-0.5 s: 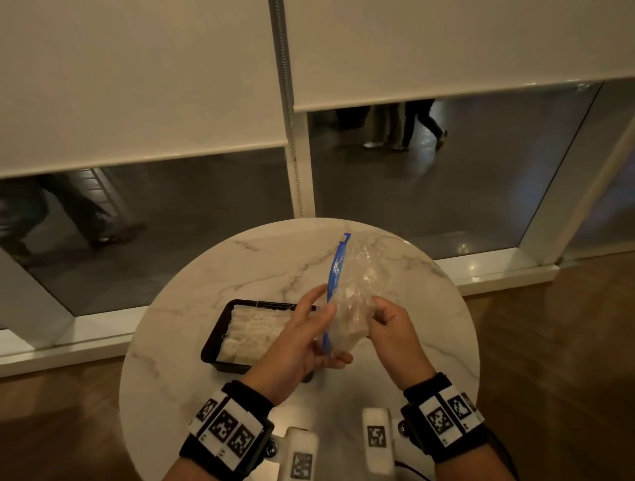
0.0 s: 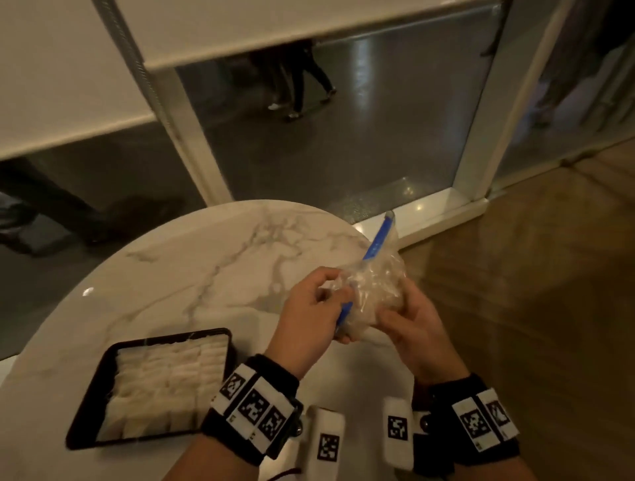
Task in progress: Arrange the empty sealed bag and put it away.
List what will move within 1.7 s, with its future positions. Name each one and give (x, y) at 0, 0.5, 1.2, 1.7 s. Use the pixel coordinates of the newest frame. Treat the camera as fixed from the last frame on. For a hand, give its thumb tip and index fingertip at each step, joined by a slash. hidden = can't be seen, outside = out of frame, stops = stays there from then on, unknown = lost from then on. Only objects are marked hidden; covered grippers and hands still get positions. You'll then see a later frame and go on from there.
clear plastic zip bag with blue seal: (370, 282) (470, 301) (440, 386) (423, 404)
left hand: (348, 289)/(356, 283) (460, 295)/(463, 300) (443, 309)/(445, 315) (447, 307)/(446, 314)
right hand: (371, 310)/(378, 266) (462, 318)/(467, 302) (408, 395)/(437, 400) (430, 415)/(435, 415)

